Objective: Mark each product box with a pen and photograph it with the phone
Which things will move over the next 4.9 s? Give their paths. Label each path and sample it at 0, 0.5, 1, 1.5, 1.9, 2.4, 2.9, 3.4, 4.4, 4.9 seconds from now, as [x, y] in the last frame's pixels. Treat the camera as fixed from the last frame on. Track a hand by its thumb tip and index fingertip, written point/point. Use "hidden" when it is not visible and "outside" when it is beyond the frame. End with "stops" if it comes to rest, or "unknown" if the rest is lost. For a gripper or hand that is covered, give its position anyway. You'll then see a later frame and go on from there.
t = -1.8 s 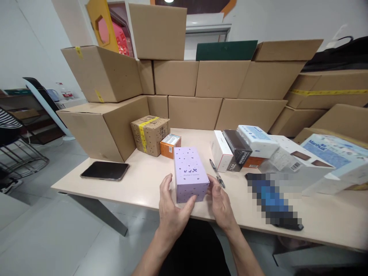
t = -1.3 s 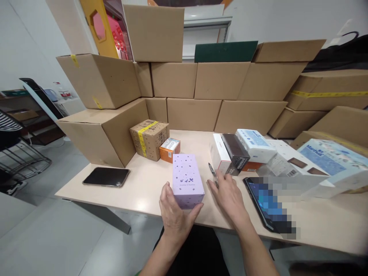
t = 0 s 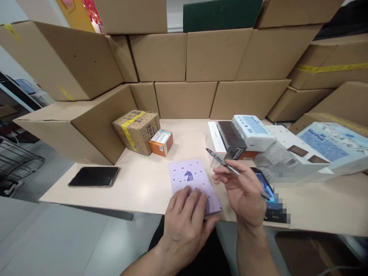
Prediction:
purple dotted box: [193, 186] [189, 186] [188, 185] [189, 186] [192, 182] [192, 180] [191, 180] [190, 182] [178, 187] [178, 187]
black and clear pen: [237, 173] [195, 166] [188, 165] [189, 163] [227, 187] [218, 186] stops
rugged black phone: [267, 192] [267, 192] [267, 192] [267, 192] [267, 192] [267, 192] [259, 193] [236, 188] [190, 179] [190, 179]
left hand: [215, 214]/[207, 196] [207, 207]/[206, 196] [207, 207]/[206, 196] [207, 207]/[205, 196] [204, 203]/[203, 193] [200, 198]/[203, 189] [200, 198]/[201, 191] [190, 200]/[196, 193] [179, 192]/[172, 169] [179, 193]/[172, 170]
right hand: [233, 172]/[227, 165] [191, 164]/[188, 166] [189, 165]/[187, 171] [192, 163]/[189, 168] [228, 182]/[224, 173] [233, 188]/[224, 174] [251, 199]/[270, 189] [229, 204]/[251, 183] [188, 195]/[204, 171] [189, 196]/[204, 172]

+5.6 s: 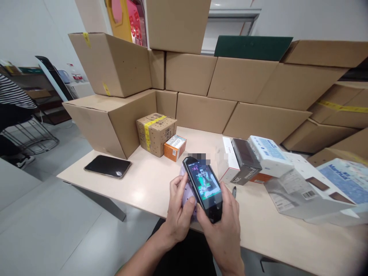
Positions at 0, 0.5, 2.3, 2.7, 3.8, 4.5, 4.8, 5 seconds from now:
purple dotted box: [189, 192] [189, 192] [193, 149] [192, 153] stops
rugged black phone: [204, 186] [205, 187] [275, 225] [283, 230] [277, 226] stops
white power bank box: [228, 159] [228, 159] [228, 159] [232, 152] [184, 183] [190, 186] [192, 184] [192, 184]
left hand: [191, 197]/[186, 173] [191, 196]/[186, 173] [209, 166]/[212, 159] [234, 174]/[230, 166] [158, 172]/[160, 165] [155, 173]/[162, 166] [157, 176]/[165, 168] [165, 180]/[168, 168]
right hand: [199, 202]/[221, 181] [200, 202]/[222, 181] [272, 233]/[293, 227] [276, 247]/[297, 236] [200, 199]/[210, 180] [210, 198]/[223, 184] [213, 195]/[221, 184] [212, 193]/[219, 182]

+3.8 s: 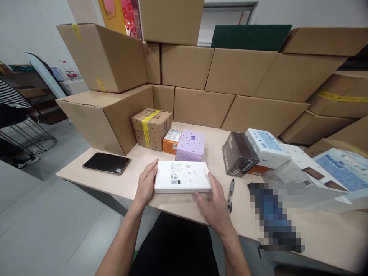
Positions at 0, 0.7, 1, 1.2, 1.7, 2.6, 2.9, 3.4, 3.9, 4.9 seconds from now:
black and clear pen: [231, 195] [231, 195] [231, 195] [231, 195] [231, 195] [229, 196] [249, 197] [232, 193] [227, 186] [241, 199]
white power bank box: [182, 176] [188, 180] [190, 178] [190, 178] [186, 177] [189, 182] stops
left hand: [156, 167]/[158, 160] [154, 168]/[160, 162] [156, 171]/[164, 163] [164, 175]/[167, 163] [163, 172]/[162, 160] [193, 198]/[201, 190] [200, 199]/[203, 190] stops
right hand: [198, 192]/[209, 173] [209, 191]/[221, 177] [211, 187]/[220, 177] [210, 185]/[218, 175] [209, 187]/[211, 176] [232, 199]/[227, 194] [244, 191]/[239, 188] [219, 184]/[217, 185] [215, 181]/[213, 184] [232, 191]/[231, 182]

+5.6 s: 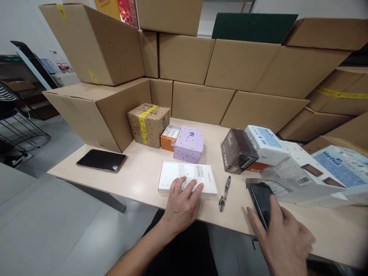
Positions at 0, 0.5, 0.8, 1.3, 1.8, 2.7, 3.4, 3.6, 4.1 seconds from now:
rugged black phone: [263, 205] [263, 210] [227, 199] [213, 194] [212, 193] [212, 193] [267, 217] [270, 216] [270, 211]
white power bank box: [187, 179] [186, 178] [186, 179] [180, 175] [180, 175] [180, 175] [192, 179] [189, 178] [188, 148]
left hand: [195, 196]/[202, 185] [193, 197]/[199, 190] [193, 197]/[201, 186] [194, 198]/[198, 179] [196, 200]/[198, 179] [193, 199]/[197, 179] [184, 191]/[185, 169] [172, 194]/[179, 165] [169, 174]/[168, 145]
right hand: [251, 206]/[271, 196] [257, 216]/[281, 211] [220, 213]/[245, 200] [206, 207]/[230, 197] [204, 206]/[226, 196] [205, 208]/[229, 197] [254, 226]/[287, 218] [262, 224]/[287, 215] [266, 218]/[290, 211]

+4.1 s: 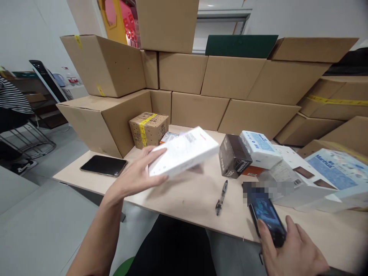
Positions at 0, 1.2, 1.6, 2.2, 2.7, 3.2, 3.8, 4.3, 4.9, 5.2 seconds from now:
black and clear pen: [221, 198] [221, 198] [221, 198] [221, 198] [221, 198] [221, 198] [217, 196] [236, 203] [235, 207] [236, 197]
rugged black phone: [265, 214] [253, 213] stops
white power bank box: [183, 153] [188, 140] stops
dark brown snack box: [234, 156] [237, 159] [187, 180] [189, 176] [190, 181] [188, 183] [189, 183] [189, 183] [193, 188] [191, 181]
left hand: [166, 176]/[166, 150] [161, 176]/[163, 168] [157, 176]/[163, 167] [166, 180]/[166, 168] [154, 177]/[165, 176] [170, 182]/[168, 179] [168, 181]/[168, 171] [164, 177]/[170, 172] [168, 187]/[165, 167] [171, 176]/[170, 164]
right hand: [262, 221]/[286, 214] [253, 186]/[270, 164] [206, 186]/[213, 166] [205, 189]/[205, 180] [215, 193]/[212, 180] [211, 196]/[210, 187] [228, 203]/[217, 194] [234, 197]/[236, 192] [236, 194]/[236, 179] [236, 184]/[234, 175]

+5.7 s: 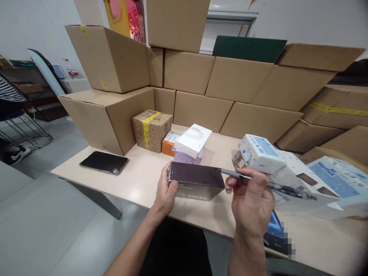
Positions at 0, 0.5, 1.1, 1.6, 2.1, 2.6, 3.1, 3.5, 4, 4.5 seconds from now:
black and clear pen: [262, 182] [238, 172] [232, 171] [249, 182] [223, 194] [218, 199] stops
rugged black phone: [275, 228] [275, 228] [275, 228] [275, 228] [275, 228] [259, 211] [264, 216] [275, 230] [263, 219] [263, 215]
left hand: [175, 179]/[173, 162] [175, 178]/[174, 162] [175, 178]/[174, 162] [175, 178]/[173, 161] [164, 179]/[162, 163] [161, 180]/[160, 165] [157, 188]/[154, 172] [190, 241]/[194, 210] [197, 229]/[196, 193] [195, 221]/[192, 187]
right hand: [258, 174]/[236, 171] [219, 167]/[214, 170] [213, 167]/[209, 173] [233, 170]/[227, 170] [232, 198]/[222, 180] [243, 211]/[261, 199] [252, 219]/[275, 213] [236, 234]/[274, 219] [212, 228]/[249, 212] [207, 224]/[240, 209]

